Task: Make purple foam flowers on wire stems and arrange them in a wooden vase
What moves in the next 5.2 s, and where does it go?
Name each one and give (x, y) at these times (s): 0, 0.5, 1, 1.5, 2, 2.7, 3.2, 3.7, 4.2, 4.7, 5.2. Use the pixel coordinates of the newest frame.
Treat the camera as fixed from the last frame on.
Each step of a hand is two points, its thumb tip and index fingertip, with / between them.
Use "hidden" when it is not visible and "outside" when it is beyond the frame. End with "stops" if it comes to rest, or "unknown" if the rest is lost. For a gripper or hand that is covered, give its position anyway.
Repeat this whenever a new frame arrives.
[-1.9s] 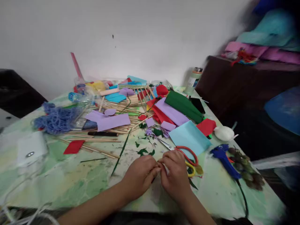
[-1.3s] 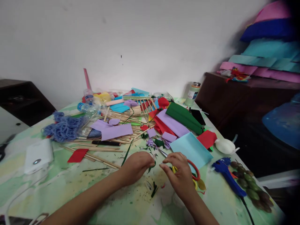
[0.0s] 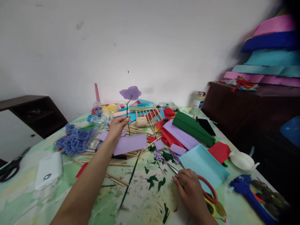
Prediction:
purple flower on green wire stem: (130, 97) (103, 89) (126, 113) (137, 124) (117, 130) (118, 131) (112, 129) (125, 129) (133, 128) (130, 126) (138, 128)
purple rectangular sheet: (131, 144) (133, 160) (137, 164) stops
left hand: (130, 119)/(130, 119) (119, 113)/(117, 112) (137, 133)/(135, 131) (147, 143)/(146, 139) (130, 138)/(131, 138) (130, 140)/(131, 139) (135, 142)/(132, 140) (142, 149)/(141, 147) (143, 150)/(143, 150) (140, 147)/(139, 147) (145, 150)/(145, 151)
right hand: (175, 177)/(173, 181) (173, 173)/(171, 172) (145, 158)/(143, 155) (151, 166)/(149, 167) (167, 173)/(164, 173) (150, 197)/(151, 209) (202, 191)/(202, 181) (139, 143)/(138, 139) (142, 143)/(143, 146) (163, 161)/(160, 162) (155, 181)/(153, 181)

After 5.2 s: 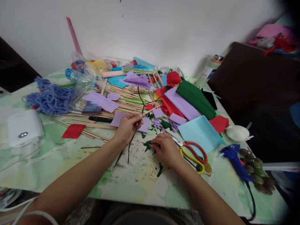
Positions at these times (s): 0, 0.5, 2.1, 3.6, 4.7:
purple flower on green wire stem: (138, 84) (138, 86) hidden (134, 103) (134, 103)
scissors with red and yellow handles: (187, 151) (187, 151) (187, 151) (184, 150) (181, 149)
small green leaf cutout: hidden hidden (150, 143) (146, 124) (145, 127)
right hand: (152, 145)/(150, 145) (151, 147)/(149, 147) (155, 146)/(154, 148) (196, 162)/(190, 146) (179, 152)/(180, 140)

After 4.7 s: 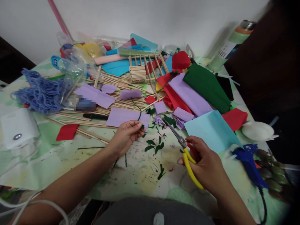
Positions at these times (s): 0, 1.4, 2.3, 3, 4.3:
scissors with red and yellow handles: (186, 150) (169, 151) (167, 154) (167, 155) (192, 152)
small green leaf cutout: (142, 128) (147, 132) stops
left hand: (144, 124)/(142, 126) (148, 131)/(147, 129) (149, 134)/(147, 132) (149, 134)/(147, 134) (148, 132)/(147, 134)
right hand: (182, 156)/(185, 141) (168, 158)/(170, 138) (166, 162)/(168, 143) (166, 164)/(167, 146) (193, 157)/(195, 146)

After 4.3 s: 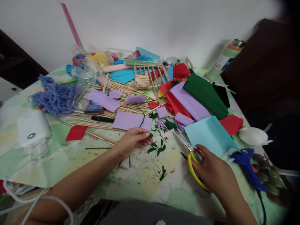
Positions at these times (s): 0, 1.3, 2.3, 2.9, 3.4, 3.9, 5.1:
purple flower on green wire stem: (136, 102) (136, 102) (138, 76) (135, 92) (147, 96) (134, 87) (119, 93)
scissors with red and yellow handles: (193, 154) (220, 181) stops
small green leaf cutout: (151, 136) (155, 141) (155, 119) (150, 119) (146, 120) (141, 123) (142, 125)
left hand: (152, 134)/(151, 136) (153, 138)/(154, 138) (128, 110)/(126, 110) (137, 119)/(140, 124) (140, 122)/(140, 130) (140, 124)/(138, 125) (143, 126)/(145, 122)
right hand: (194, 159)/(195, 149) (159, 143)/(160, 148) (159, 121)/(159, 127) (150, 118)/(148, 124) (150, 125)/(143, 128) (150, 117)/(145, 117) (147, 123)/(145, 123)

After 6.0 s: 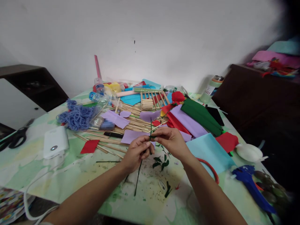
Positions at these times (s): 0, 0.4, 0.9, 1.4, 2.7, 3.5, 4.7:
purple flower on green wire stem: (151, 119) (157, 120) (133, 102) (144, 122) stops
small green leaf cutout: (152, 138) (152, 139) (161, 139) (180, 172) (170, 154) (169, 157) (181, 150)
left hand: (151, 142)/(153, 141) (151, 141)/(153, 140) (140, 132)/(141, 129) (142, 142)/(140, 142) (170, 155)/(167, 154) (169, 157)/(165, 154) (168, 159)/(167, 155)
right hand: (152, 139)/(151, 137) (154, 139)/(151, 138) (163, 141)/(162, 139) (181, 173)/(180, 167) (172, 152)/(173, 154) (172, 158)/(173, 157) (181, 152)/(181, 149)

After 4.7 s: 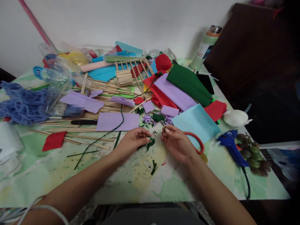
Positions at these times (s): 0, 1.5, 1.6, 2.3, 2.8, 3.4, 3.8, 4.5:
small green leaf cutout: (165, 129) (154, 136) (154, 136) (154, 139) (157, 139) (154, 138) (151, 140) (151, 139)
left hand: (152, 140)/(151, 136) (153, 140)/(152, 141) (153, 139)/(151, 140) (154, 141)/(153, 138) (152, 139)/(151, 129) (153, 139)/(150, 134) (155, 143)/(151, 137) (155, 143)/(153, 135)
right hand: (164, 131)/(165, 128) (156, 136)/(155, 135) (154, 139)/(156, 138) (154, 140)/(155, 140) (158, 138)/(160, 139) (158, 139)/(153, 137) (154, 140)/(151, 143) (155, 139)/(154, 142)

